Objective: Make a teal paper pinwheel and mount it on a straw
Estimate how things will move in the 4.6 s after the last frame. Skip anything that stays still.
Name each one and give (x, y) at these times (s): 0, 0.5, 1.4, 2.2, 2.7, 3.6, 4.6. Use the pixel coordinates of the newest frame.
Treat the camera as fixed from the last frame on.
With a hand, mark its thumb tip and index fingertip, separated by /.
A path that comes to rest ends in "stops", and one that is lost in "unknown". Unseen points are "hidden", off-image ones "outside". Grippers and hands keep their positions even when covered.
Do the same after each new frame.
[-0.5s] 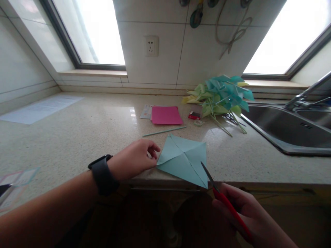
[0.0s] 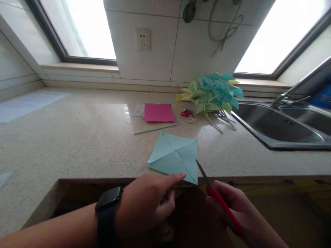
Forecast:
teal paper square: (175, 154) (176, 156) (190, 163) (192, 159) (191, 160) (186, 159) (182, 159)
red-handled scissors: (212, 192) (212, 198) (209, 190) (199, 177) (202, 176) (201, 194) (197, 219)
left hand: (173, 195)/(188, 176) (174, 189)/(180, 184) (180, 190)/(180, 186) (185, 197)/(181, 189) (184, 184)/(178, 194) (181, 177)/(175, 188) (178, 175)/(173, 187)
right hand: (203, 196)/(206, 203) (201, 202)/(212, 212) (197, 195)/(203, 205) (182, 187)/(189, 187) (183, 189)/(192, 186) (192, 201)/(200, 213) (189, 230)/(200, 242)

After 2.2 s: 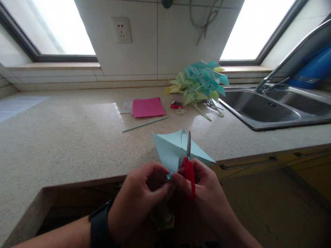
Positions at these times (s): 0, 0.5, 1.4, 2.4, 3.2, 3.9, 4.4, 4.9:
teal paper square: (180, 149) (180, 150) (175, 150) (171, 150) (170, 149) stops
red-handled scissors: (188, 165) (190, 163) (190, 180) (189, 203) (190, 203) (181, 203) stops
left hand: (175, 185)/(172, 178) (174, 173)/(170, 184) (170, 167)/(166, 179) (167, 165)/(163, 177) (167, 164)/(162, 177) (164, 160)/(161, 174) stops
right hand: (171, 176)/(180, 176) (172, 178)/(182, 174) (182, 188)/(190, 198) (181, 215)/(193, 224) (183, 215)/(191, 222) (170, 211)/(184, 218) (171, 209)/(184, 217) (173, 208)/(183, 218)

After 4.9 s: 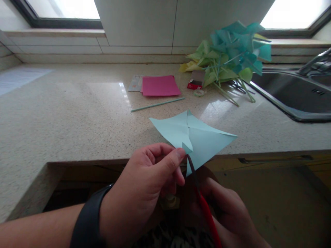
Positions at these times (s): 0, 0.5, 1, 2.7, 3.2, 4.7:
teal paper square: (190, 134) (186, 132) (182, 131) (186, 135) (190, 135) (182, 125)
red-handled scissors: (201, 196) (201, 196) (203, 194) (219, 200) (220, 168) (221, 171)
left hand: (188, 149)/(184, 165) (187, 147)/(181, 166) (183, 145)/(176, 162) (182, 147)/(176, 162) (191, 157)/(187, 165) (156, 135)/(158, 139)
right hand: (191, 202)/(202, 213) (190, 200)/(205, 214) (191, 202)/(203, 210) (213, 219)/(221, 221) (208, 179)/(212, 190) (212, 179)/(217, 190)

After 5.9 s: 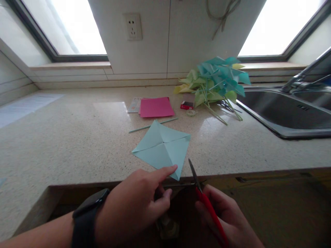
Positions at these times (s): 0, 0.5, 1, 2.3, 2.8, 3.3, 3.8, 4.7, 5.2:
teal paper square: (163, 145) (168, 149) (173, 147) (178, 151) (179, 155) (176, 155) (179, 155) (177, 157) (178, 158)
red-handled scissors: (202, 195) (203, 198) (207, 200) (201, 169) (200, 173) (195, 171) (196, 171) (207, 213) (206, 226)
left hand: (172, 192)/(179, 170) (174, 190)/(181, 185) (174, 179)/(173, 180) (170, 170)/(171, 193) (178, 179)/(175, 192) (179, 182)/(175, 193) (181, 187)/(177, 198) (177, 182)/(172, 195) (177, 182)/(169, 196)
right hand: (193, 199)/(199, 211) (196, 205)/(202, 217) (197, 207)/(203, 219) (176, 178)/(185, 176) (177, 183)/(186, 182) (177, 183)/(185, 185) (175, 189)/(186, 185) (202, 228)/(205, 233) (202, 241)/outside

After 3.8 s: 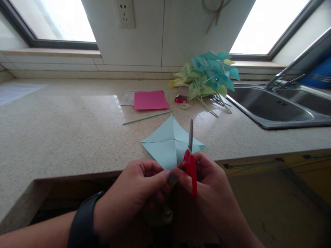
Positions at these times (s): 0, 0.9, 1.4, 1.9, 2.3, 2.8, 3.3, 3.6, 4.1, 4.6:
red-handled scissors: (190, 156) (199, 194) (197, 205) (196, 204) (196, 204) (195, 204) (196, 204) (195, 203) (195, 203) (192, 202)
left hand: (176, 172)/(171, 182) (172, 167)/(167, 180) (172, 167)/(164, 180) (172, 168)/(166, 180) (172, 169)/(164, 183) (172, 167)/(166, 180) (171, 168)/(166, 180) (172, 167)/(166, 180) (170, 168)/(164, 182) (172, 166)/(161, 180)
right hand: (170, 174)/(181, 170) (195, 206)/(197, 212) (194, 217)/(202, 225) (193, 216)/(203, 223) (193, 218)/(201, 224) (192, 218)/(201, 223) (191, 217)/(200, 224) (189, 216)/(199, 225) (190, 217)/(198, 225) (184, 217)/(198, 225)

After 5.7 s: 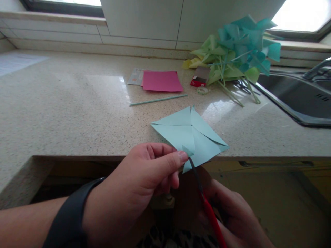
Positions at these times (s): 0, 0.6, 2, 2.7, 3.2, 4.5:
teal paper square: (190, 134) (190, 134) (189, 133) (189, 135) (191, 138) (196, 141)
red-handled scissors: (206, 201) (206, 200) (206, 199) (214, 206) (213, 204) (212, 201)
left hand: (194, 152)/(180, 176) (194, 154)/(180, 176) (192, 150)/(179, 171) (185, 153)/(172, 165) (185, 157)/(172, 171) (186, 160)/(173, 167)
right hand: (195, 208)/(201, 214) (196, 209)/(205, 214) (196, 204)/(206, 214) (213, 219)/(219, 226) (215, 222)/(213, 225) (208, 218)/(222, 227)

